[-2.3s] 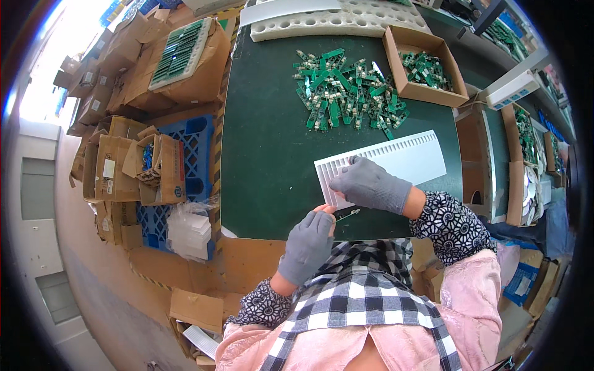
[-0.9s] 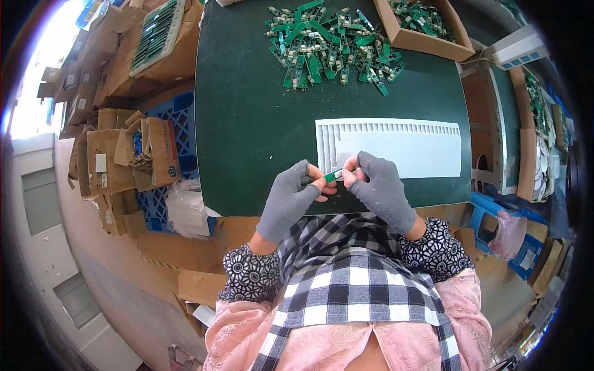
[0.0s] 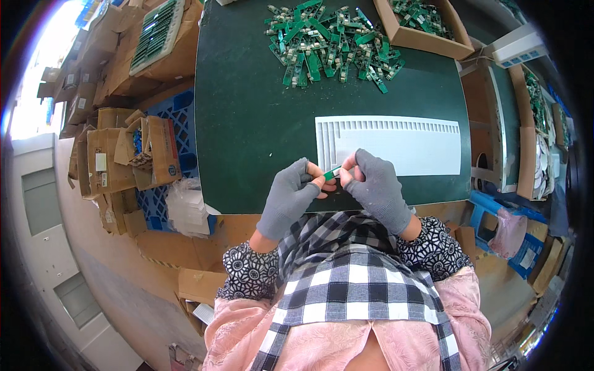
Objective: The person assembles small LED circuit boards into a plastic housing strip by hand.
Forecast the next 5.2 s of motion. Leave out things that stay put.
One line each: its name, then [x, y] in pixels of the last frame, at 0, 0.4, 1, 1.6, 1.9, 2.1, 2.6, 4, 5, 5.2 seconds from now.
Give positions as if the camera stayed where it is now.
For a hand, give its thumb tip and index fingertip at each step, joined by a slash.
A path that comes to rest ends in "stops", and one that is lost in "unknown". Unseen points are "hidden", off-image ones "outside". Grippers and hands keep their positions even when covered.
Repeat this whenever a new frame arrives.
white label sheet: [388, 146] [388, 146] [388, 146] [388, 146] [388, 146] [388, 146] [401, 132] [406, 142] stops
small green circuit board: [333, 173] [348, 153] hidden hidden hidden hidden hidden hidden hidden hidden
small green circuit board: hidden hidden hidden [364, 140] [362, 148] [361, 153] [359, 175] [349, 172] [349, 168] [355, 167]
left hand: [321, 179]/[323, 180] [320, 181]/[325, 182] [322, 176]/[329, 176] [355, 157]/[358, 149] [344, 162]/[348, 161] [341, 166]/[344, 166] [344, 185]/[344, 182] [336, 178]/[338, 179] [335, 175]/[338, 176] [337, 173]/[340, 173]
right hand: [342, 174]/[348, 170] [374, 140]/[372, 144] [377, 94]/[391, 90] [370, 152]/[366, 138] [372, 137]/[364, 141] [371, 143]/[363, 146] [359, 140]/[359, 135] [359, 173]/[364, 172] [365, 161]/[372, 154] [375, 154]/[378, 153]

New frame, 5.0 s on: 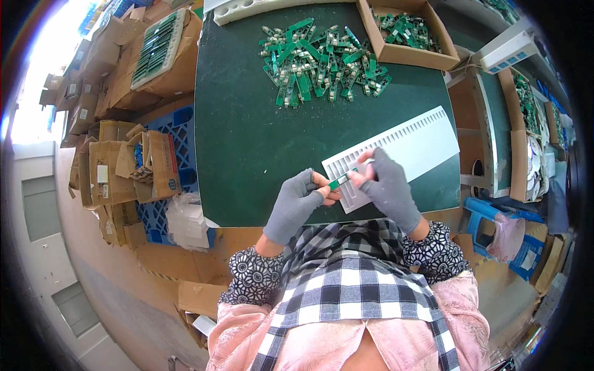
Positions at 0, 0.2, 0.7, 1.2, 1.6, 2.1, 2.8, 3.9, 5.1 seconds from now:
white label sheet: [394, 154] [393, 159] [376, 149] [378, 150] [378, 150] [375, 148] [385, 152] stops
small green circuit board: hidden hidden [368, 94] [351, 124] [353, 169] [349, 218] [339, 195] [339, 191] hidden
left hand: [327, 188]/[329, 189] [328, 186]/[331, 186] [335, 202]/[338, 192] [323, 151]/[326, 143] [331, 168]/[333, 166] [335, 228]/[335, 225] [326, 213]/[325, 209] [327, 198]/[330, 198] [327, 109]/[318, 102]
right hand: [354, 174]/[362, 167] [364, 166]/[367, 166] [364, 99]/[374, 88] [369, 129]/[369, 135] [371, 174]/[369, 176] [340, 192]/[338, 184] [357, 176]/[358, 176] [346, 192]/[352, 189] [367, 119]/[369, 112]

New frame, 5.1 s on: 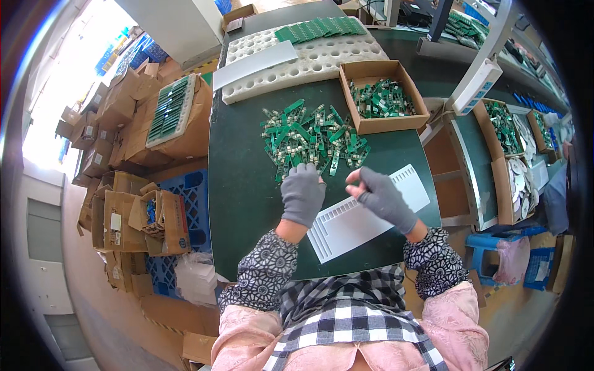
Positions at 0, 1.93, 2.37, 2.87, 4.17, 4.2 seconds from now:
small green circuit board: [334, 163] [334, 163] [334, 163] [334, 163] [340, 178] [339, 184]
left hand: [320, 181]/[312, 176] [320, 253]/[324, 253] [317, 250]/[322, 248] [318, 251]/[322, 249] [329, 239]/[331, 232] [329, 232]/[333, 226]
right hand: [350, 188]/[353, 181] [344, 236]/[344, 238] [336, 241]/[339, 241] [334, 242]/[338, 240] [345, 182]/[347, 179] [345, 189]/[344, 188]

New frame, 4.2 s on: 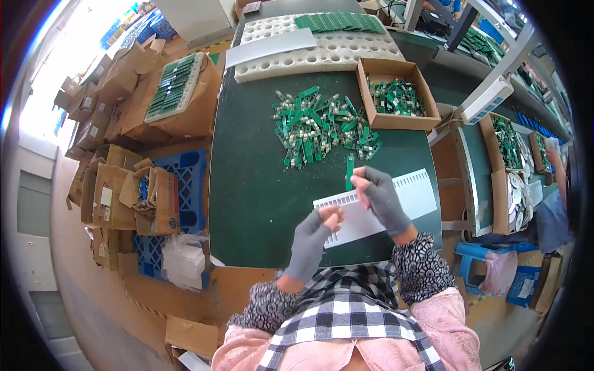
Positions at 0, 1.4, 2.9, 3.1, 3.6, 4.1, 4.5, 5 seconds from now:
small green circuit board: [350, 173] [340, 235] [379, 158] [421, 106] hidden hidden hidden hidden
small green circuit board: hidden hidden hidden hidden [351, 173] [348, 160] [351, 198] [354, 249]
left hand: [335, 220]/[338, 216] [327, 245]/[330, 242] [327, 212]/[328, 210] [357, 170]/[356, 157] [341, 167]/[340, 161] [344, 170]/[343, 164] [338, 197]/[343, 195] [335, 252]/[336, 251]
right hand: [354, 179]/[353, 178] [350, 232]/[352, 231] [395, 156]/[389, 161] [411, 114]/[410, 115] [376, 167]/[379, 164] [375, 176]/[373, 174] [357, 208]/[357, 217] [365, 231]/[364, 226]

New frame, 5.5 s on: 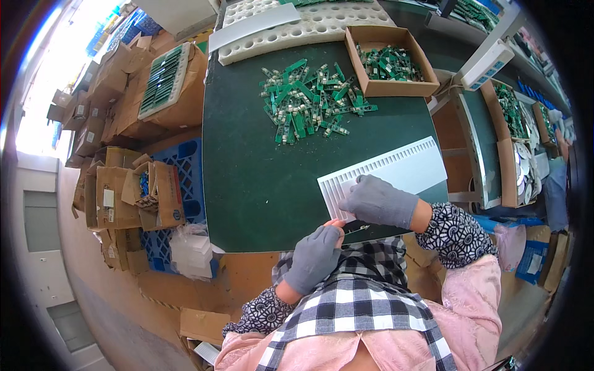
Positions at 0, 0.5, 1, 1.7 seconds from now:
small green circuit board: [356, 228] [349, 219] [346, 225] [343, 213]
left hand: [341, 239]/[339, 235] [337, 231]/[335, 228] [339, 231]/[337, 228] [332, 217]/[332, 220]
right hand: [355, 209]/[353, 207] [364, 199]/[362, 196] [353, 212]/[352, 207] [352, 213]/[355, 211]

